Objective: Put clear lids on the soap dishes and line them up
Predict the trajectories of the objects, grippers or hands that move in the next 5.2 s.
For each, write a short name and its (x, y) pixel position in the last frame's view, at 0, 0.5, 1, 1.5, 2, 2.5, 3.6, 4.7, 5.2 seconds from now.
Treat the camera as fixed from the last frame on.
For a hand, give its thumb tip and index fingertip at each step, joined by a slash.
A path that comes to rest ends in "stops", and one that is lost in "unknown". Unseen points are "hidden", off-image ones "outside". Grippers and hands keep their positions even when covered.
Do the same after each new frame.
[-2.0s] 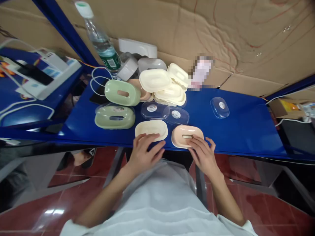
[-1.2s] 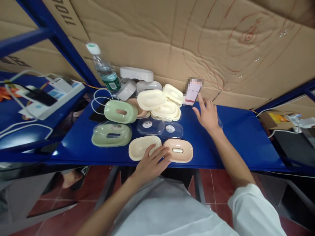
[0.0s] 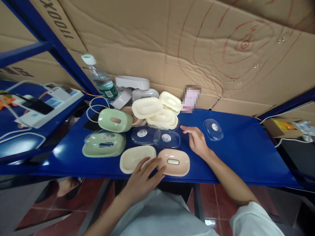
pink soap dish: (173, 163) (173, 163) (173, 163) (173, 163) (173, 162) (173, 161) (168, 156) (199, 163) (235, 142)
clear lid with sticker: (169, 139) (169, 139) (169, 139) (169, 139) (179, 139) (181, 145) (169, 154) (198, 161) (222, 151)
left hand: (161, 173)/(166, 168) (102, 158)/(92, 146) (107, 156)/(94, 139) (154, 178)/(157, 169) (162, 174)/(165, 171) (161, 172)/(164, 166) (159, 166)/(161, 159) (143, 172)/(145, 168) (129, 176)/(132, 173)
right hand: (190, 133)/(182, 132) (183, 136)/(175, 134) (181, 137)/(175, 135) (177, 142)/(172, 139) (180, 147)/(178, 136) (185, 158)/(179, 140) (167, 169)/(160, 152) (195, 173)/(195, 154) (225, 138)/(226, 130)

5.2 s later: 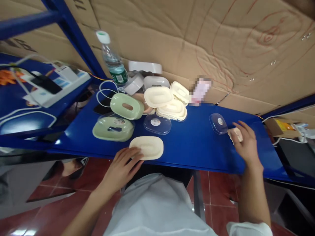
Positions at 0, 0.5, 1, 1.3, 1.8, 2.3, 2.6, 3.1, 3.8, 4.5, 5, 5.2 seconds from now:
clear lid with sticker: (225, 143) (246, 136) stops
cream soap dish tray: (147, 147) (146, 149) (147, 149) (145, 149) (155, 157) (155, 150) (154, 150) (161, 143) hidden hidden hidden hidden
green soap dish: (127, 106) (127, 106) (125, 107) (127, 106) (158, 145) (156, 149) (156, 149) (163, 144) (171, 141) (173, 141) (201, 124) (207, 118)
clear lid with sticker: (157, 124) (157, 124) (157, 124) (157, 124) (157, 124) (157, 124) (156, 123) (188, 137) (171, 141) (174, 140) (202, 122) (209, 116)
left hand: (140, 159)/(143, 156) (132, 160)/(137, 155) (139, 159)/(141, 153) (136, 159)/(140, 154) (145, 159)/(147, 148) (147, 163)/(150, 159) (148, 163)/(149, 160) (154, 157)/(157, 151) (161, 153)/(166, 136) (165, 151)/(171, 133) (163, 144)/(166, 143) (163, 143)/(165, 142)
right hand: (230, 131)/(232, 123) (159, 150)/(153, 141) (142, 124)/(132, 119) (135, 117)/(133, 118) (170, 164)/(163, 156) (166, 163)/(160, 157) (168, 141)/(162, 129) (189, 146)/(191, 136) (176, 153)/(172, 143) (180, 154)/(174, 144) (200, 137)/(203, 125) (205, 124)/(214, 115)

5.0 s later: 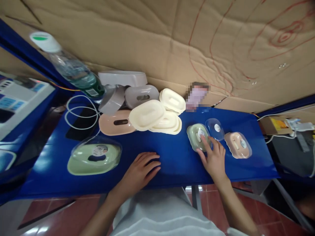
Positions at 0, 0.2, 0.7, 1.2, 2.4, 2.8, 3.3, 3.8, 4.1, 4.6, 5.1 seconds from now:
green soap dish: (198, 137) (205, 128) (214, 120) stops
clear lid with sticker: (200, 135) (207, 126) (216, 117) stops
clear lid with sticker: (215, 129) (215, 129) (231, 121) (226, 138) (190, 142) (190, 142) (190, 142) (190, 142) (190, 142) (190, 147) (164, 159)
cream soap dish tray: (147, 115) (147, 115) (147, 115) (147, 115) (161, 162) (161, 159) (166, 157) (163, 164) (160, 154) (161, 157) hidden
grey soap dish: (112, 99) (112, 99) (112, 99) (112, 99) (112, 99) (112, 100) (155, 148) (162, 150) (160, 154) (163, 157) (164, 160)
left hand: (158, 168)/(161, 165) (158, 166)/(160, 165) (157, 163)/(160, 163) (153, 160)/(158, 154) (131, 149)/(131, 140) (110, 117)/(107, 105) (132, 171)/(144, 166) (154, 173)/(153, 159) (148, 167)/(150, 159) (153, 169)/(151, 153) (156, 173)/(153, 150)
right hand: (198, 152)/(201, 139) (203, 136)/(212, 125) (220, 133)/(231, 126) (215, 137)/(227, 131) (171, 172)/(169, 169) (169, 171)/(167, 169) (172, 166)/(179, 152) (170, 165)/(168, 160) (166, 169)/(161, 163) (191, 159)/(194, 144) (170, 172)/(165, 160)

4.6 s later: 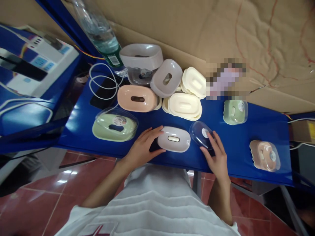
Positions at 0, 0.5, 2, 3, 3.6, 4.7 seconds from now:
clear lid with sticker: (203, 135) (175, 141) (241, 109) stops
grey soap dish: (174, 139) (174, 142) (237, 111) stops
green soap dish: (115, 127) (115, 127) (115, 127) (115, 129) (125, 139) (127, 139)
clear lid with sticker: (118, 121) (118, 121) (118, 121) (118, 121) (145, 122) (178, 128)
left hand: (164, 148)/(164, 132) (166, 152)/(166, 130) (164, 148)/(171, 142) (123, 144)/(121, 133) (133, 152)/(135, 142) (128, 150)/(122, 133)
right hand: (202, 147)/(208, 133) (179, 154)/(177, 141) (236, 123)/(263, 114) (278, 132)/(302, 120) (156, 146)/(151, 132) (143, 111)/(137, 102)

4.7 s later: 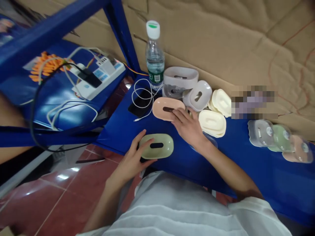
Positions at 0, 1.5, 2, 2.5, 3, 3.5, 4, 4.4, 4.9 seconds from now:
green soap dish: (156, 146) (174, 152) (179, 165) (189, 163) (187, 163) (189, 159) (191, 159) (204, 160) (281, 135)
clear lid with sticker: (209, 141) (209, 141) (209, 141) (209, 141) (205, 142) (192, 159) (195, 160) (210, 163) (289, 135)
pink soap dish: (168, 109) (164, 132) (164, 132) (164, 132) (164, 132) (164, 132) (164, 132) (164, 132) (166, 135)
cream soap dish tray: (212, 123) (210, 121) (198, 159) (191, 163) (189, 163) hidden hidden hidden hidden
left hand: (152, 156)/(152, 139) (173, 164)/(171, 152) (177, 178)/(175, 165) (182, 173)/(189, 161) (178, 173)/(186, 161) (181, 170)/(186, 144) (179, 164)/(188, 145) (177, 165)/(186, 154) (161, 150)/(161, 144)
right hand: (173, 121)/(167, 113) (211, 135)/(210, 126) (192, 180)/(188, 179) (196, 175)/(193, 167) (205, 160)/(207, 146) (195, 177)/(193, 164) (192, 173)/(191, 159) (203, 174)/(207, 161) (277, 138)/(291, 133)

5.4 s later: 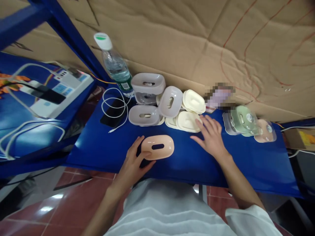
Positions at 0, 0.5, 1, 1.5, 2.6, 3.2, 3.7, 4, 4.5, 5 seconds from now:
pink soap dish: (157, 147) (148, 140) (172, 151) (172, 148) (171, 150) (177, 151) (276, 136) (263, 124) (259, 125) (259, 125)
cream soap dish tray: (190, 121) (183, 147) (172, 151) (172, 148) hidden hidden hidden hidden hidden hidden
clear lid with sticker: hidden (186, 121) (186, 121) (184, 125) (171, 149) (178, 150) (280, 135) (267, 123) (262, 122) (262, 122)
cream soap dish tray: (172, 121) (172, 121) (172, 121) (172, 121) (172, 121) (172, 121) (173, 138) (164, 148) (161, 147) (149, 152)
grey soap dish: (171, 102) (171, 102) (171, 102) (171, 102) (171, 102) (171, 102) (171, 102) (171, 102) (171, 102) (169, 132)
left hand: (151, 158)/(150, 154) (141, 154)/(137, 144) (163, 163)/(166, 153) (165, 160)/(162, 139) (163, 162)/(164, 139) (169, 162)/(171, 140) (164, 152)/(168, 144) (155, 157)/(158, 151) (159, 158)/(158, 156) (144, 162)/(143, 147)
right hand: (194, 135)/(196, 121) (186, 158)/(180, 154) (180, 166)/(175, 156) (192, 141)/(190, 130) (178, 164)/(170, 154) (183, 164)/(177, 154) (275, 141)/(290, 136) (258, 130)/(270, 123) (187, 140)/(184, 131) (172, 151)/(168, 148)

